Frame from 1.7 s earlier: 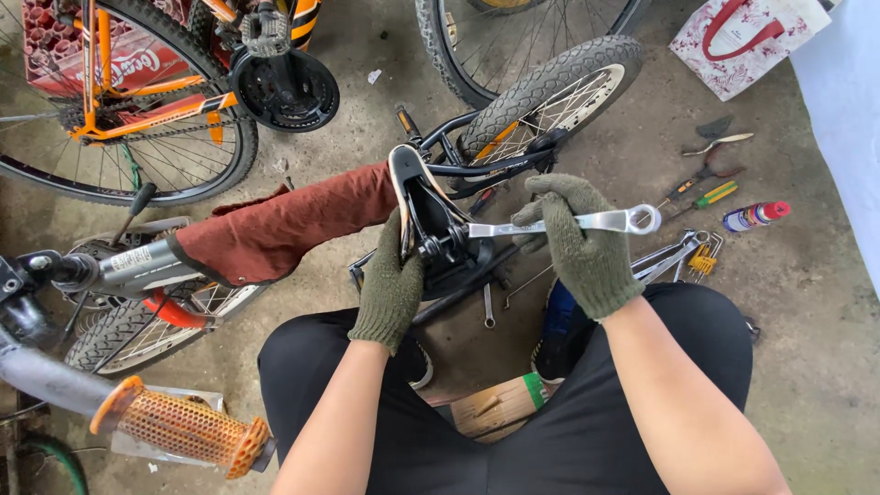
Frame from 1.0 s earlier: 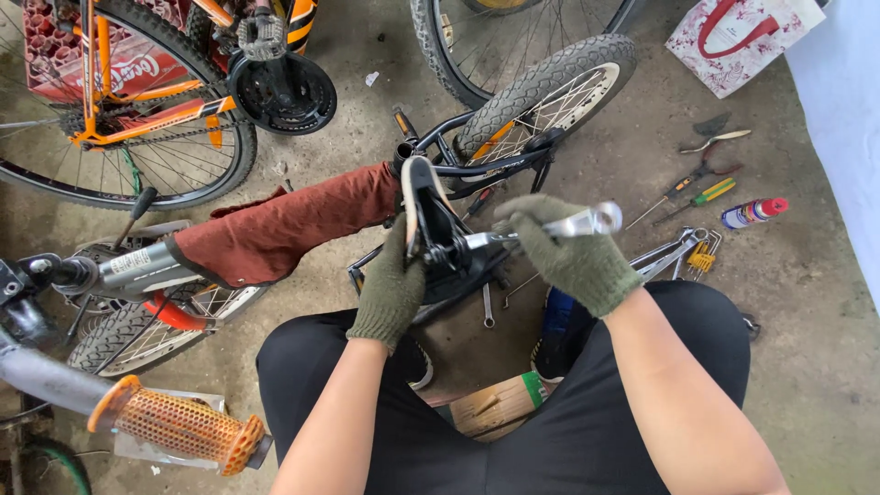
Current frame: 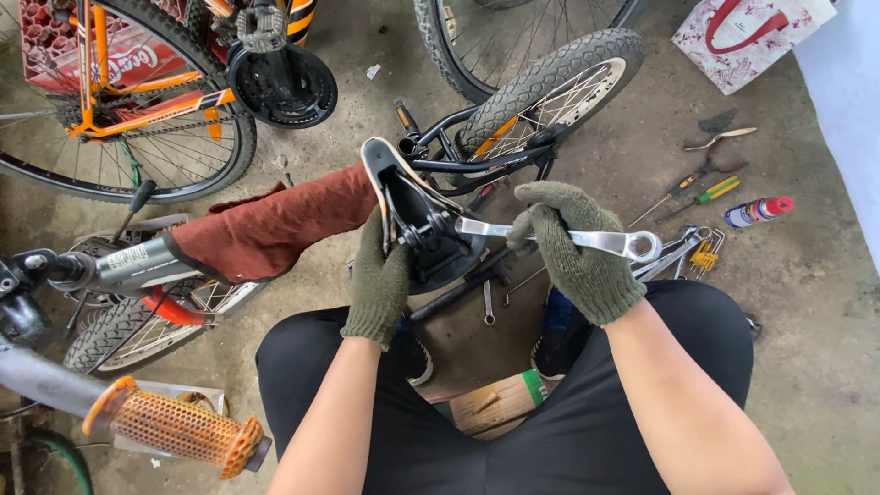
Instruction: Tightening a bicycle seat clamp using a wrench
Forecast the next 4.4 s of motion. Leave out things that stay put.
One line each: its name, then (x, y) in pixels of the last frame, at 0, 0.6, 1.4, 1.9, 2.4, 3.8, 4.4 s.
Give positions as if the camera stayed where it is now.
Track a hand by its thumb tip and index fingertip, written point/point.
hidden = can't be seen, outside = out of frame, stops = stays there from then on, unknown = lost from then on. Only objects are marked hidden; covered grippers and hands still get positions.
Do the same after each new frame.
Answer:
black and white bicycle saddle: (424, 227) (457, 244) (462, 251) (405, 228) (410, 229) (426, 239) (423, 230)
silver offset ring wrench: (555, 237) (571, 214) (565, 217) (493, 265) (536, 239) (513, 273) (549, 247)
left hand: (407, 247)/(382, 200) (437, 271)/(430, 215) (441, 276)/(435, 216) (392, 236)/(367, 203) (391, 238)/(374, 206) (411, 247)/(397, 213) (401, 243)/(387, 207)
right hand: (533, 216)/(522, 191) (551, 200)/(534, 171) (544, 187)/(531, 178) (478, 273)/(455, 264) (516, 234)/(508, 226) (484, 258)/(464, 242) (526, 231)/(513, 213)

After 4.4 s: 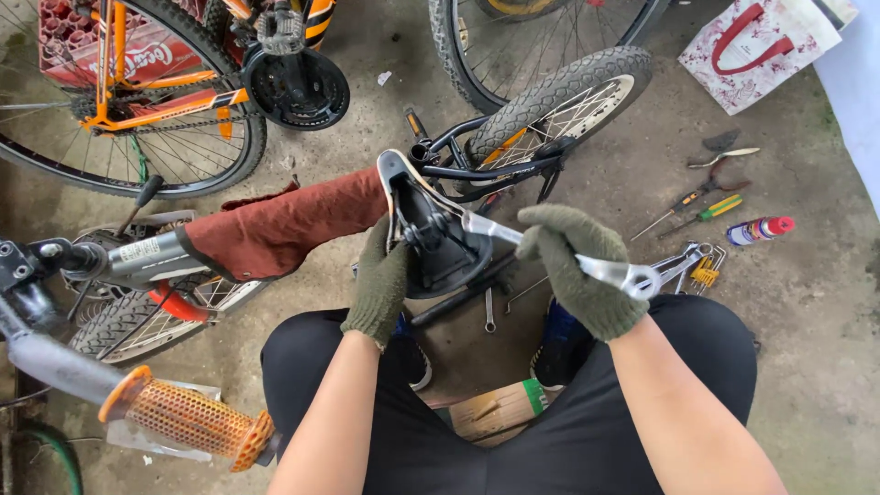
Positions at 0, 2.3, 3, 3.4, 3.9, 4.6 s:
black and white bicycle saddle: (430, 232) (430, 238) (463, 250) (469, 254) (471, 257) (486, 262)
silver offset ring wrench: (558, 253) (539, 254) (580, 225) (576, 225) (576, 220) (585, 221)
left hand: (409, 244)/(396, 209) (412, 249)/(400, 213) (442, 269)/(437, 219) (448, 271)/(442, 222) (449, 277)/(444, 227) (465, 288)/(466, 232)
right hand: (537, 236)/(525, 218) (515, 241)/(510, 210) (568, 204)/(556, 172) (558, 195)/(541, 191) (566, 181)/(544, 205) (566, 196)/(558, 186)

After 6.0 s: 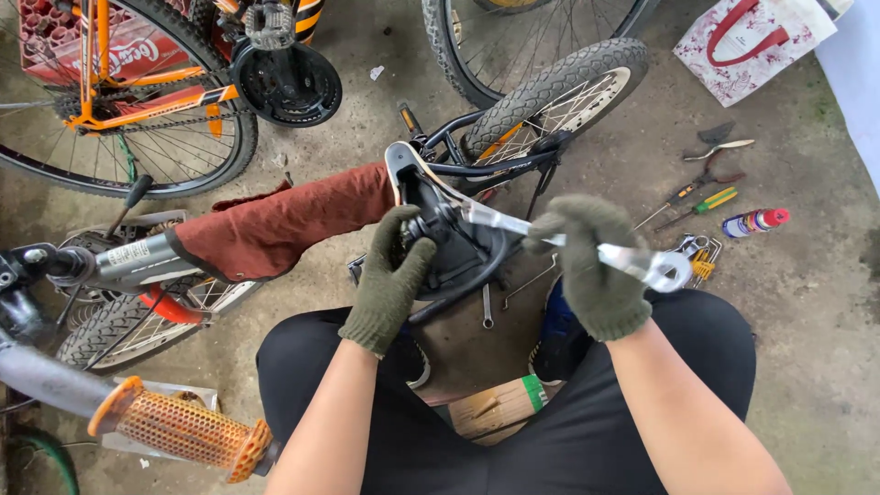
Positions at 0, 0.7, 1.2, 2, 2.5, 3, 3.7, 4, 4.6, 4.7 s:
black and white bicycle saddle: (440, 227) (482, 250) (479, 250) (442, 308) (434, 285) (474, 299) (488, 316) (450, 288) (460, 286) (467, 290)
silver offset ring wrench: (572, 242) (607, 211) (590, 228) (525, 380) (556, 331) (620, 302) (607, 308) (536, 350) (596, 322) (606, 321)
left hand: (436, 246)/(423, 212) (481, 284)/(473, 241) (479, 285)/(473, 245) (414, 322)/(411, 281) (415, 289)/(405, 259) (478, 332)/(469, 290) (474, 351)/(485, 310) (443, 299)/(433, 263) (458, 315)/(447, 276) (466, 322)/(456, 283)
right hand: (558, 223)/(550, 206) (612, 169)/(600, 153) (573, 202)/(561, 180) (510, 393)/(492, 377) (533, 332)/(522, 299) (634, 272)/(618, 243) (583, 279)/(570, 262) (523, 352)/(501, 337) (592, 295)/(580, 259) (603, 292)/(589, 256)

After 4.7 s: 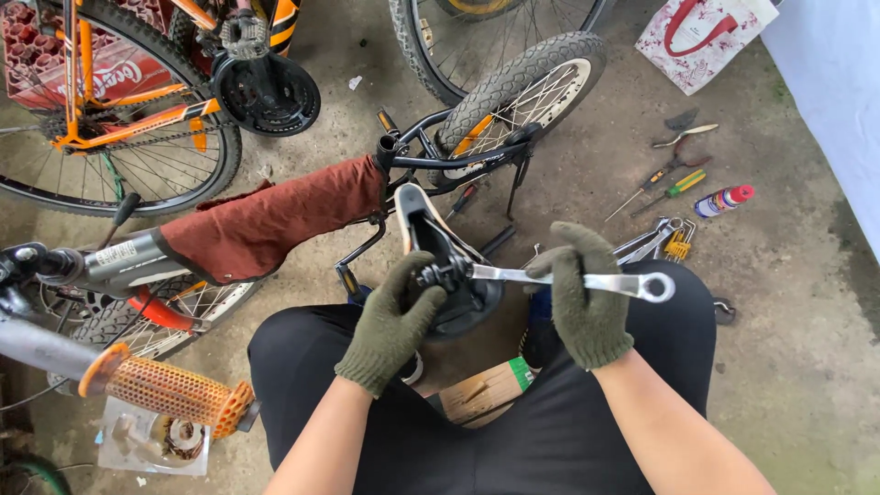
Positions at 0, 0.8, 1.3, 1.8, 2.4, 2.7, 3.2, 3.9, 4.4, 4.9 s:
black and white bicycle saddle: (444, 267) (440, 266) (421, 258) (447, 266) (460, 278) (459, 277) (425, 265) (447, 264) (451, 267) (429, 267)
silver offset ring wrench: (569, 279) (547, 289) (534, 295) (564, 279) (568, 259) (567, 252) (507, 303) (578, 272) (563, 285) (507, 310)
left hand: (444, 295)/(434, 261) (441, 288)/(432, 254) (404, 265)/(396, 236) (449, 295)/(442, 259) (461, 319)/(464, 276) (462, 318)/(464, 280) (407, 270)/(399, 241) (451, 298)/(442, 258) (453, 302)/(446, 262) (407, 269)/(403, 240)
right hand: (564, 252)/(551, 222) (509, 280)/(504, 262) (518, 287)/(500, 268) (551, 255)/(549, 235) (557, 231)/(549, 226) (554, 225)/(545, 223) (484, 303)/(474, 290) (581, 245)/(565, 228) (530, 270)/(517, 252) (497, 324)/(474, 306)

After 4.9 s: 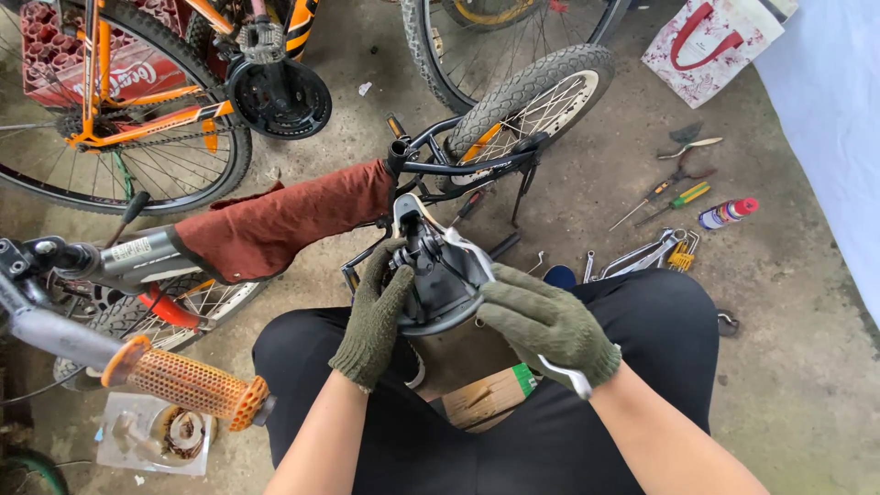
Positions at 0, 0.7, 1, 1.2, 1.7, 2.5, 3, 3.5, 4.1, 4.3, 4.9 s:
black and white bicycle saddle: (435, 271) (455, 267) (458, 272) (463, 276) (457, 268) (454, 273) (462, 278) (426, 262) (435, 257) (439, 258) (450, 268)
silver offset ring wrench: (513, 313) (577, 274) (572, 270) (564, 263) (578, 265) (567, 269) (564, 260) (491, 303) (550, 278) (547, 280) (566, 260)
left hand: (413, 273)/(409, 245) (458, 300)/(451, 261) (460, 309)/(458, 263) (464, 309)/(464, 266) (456, 293)/(448, 258) (457, 298)/(451, 259) (457, 313)/(463, 272) (416, 266)/(409, 239) (429, 277)/(418, 245) (439, 285)/(429, 252) (449, 314)/(451, 269)
right hand: (503, 327)/(480, 310) (575, 247)/(565, 221) (553, 247)/(545, 230) (542, 245)/(534, 231) (570, 233)/(556, 222) (548, 246)/(539, 232) (547, 240)/(541, 230) (473, 300)/(456, 281) (537, 267)/(523, 254) (536, 272)/(521, 263) (529, 254)/(532, 250)

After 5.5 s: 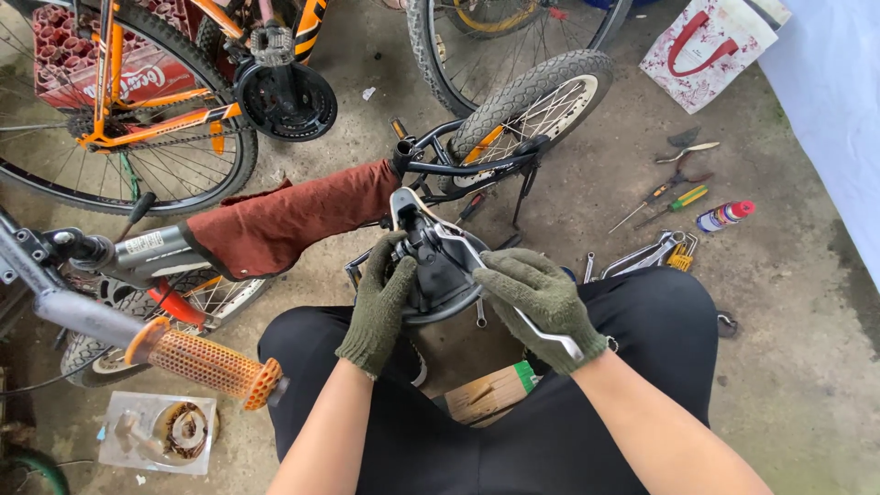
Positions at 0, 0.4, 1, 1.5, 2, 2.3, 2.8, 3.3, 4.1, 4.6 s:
black and white bicycle saddle: (435, 261) (440, 266) (437, 256) (448, 258) (455, 263) (443, 255) (438, 264) (437, 254) (461, 270) (436, 259)
silver offset ring wrench: (503, 289) (511, 298) (554, 267) (566, 260) (570, 257) (541, 282) (511, 300) (558, 281) (577, 266) (516, 296)
left hand: (416, 263)/(411, 238) (420, 266)/(421, 243) (429, 269)/(417, 239) (454, 282)/(443, 249) (457, 302)/(459, 260) (444, 277)/(434, 242) (425, 263)/(419, 239) (433, 270)/(419, 238) (462, 312)/(461, 273) (430, 273)/(420, 243)
right hand: (487, 293)/(472, 274) (501, 300)/(482, 289) (535, 262)/(532, 242) (539, 244)/(534, 245) (538, 240)/(534, 242) (516, 277)/(511, 259) (500, 303)/(477, 291) (544, 265)/(543, 251) (565, 241)/(555, 229) (492, 298)/(483, 274)

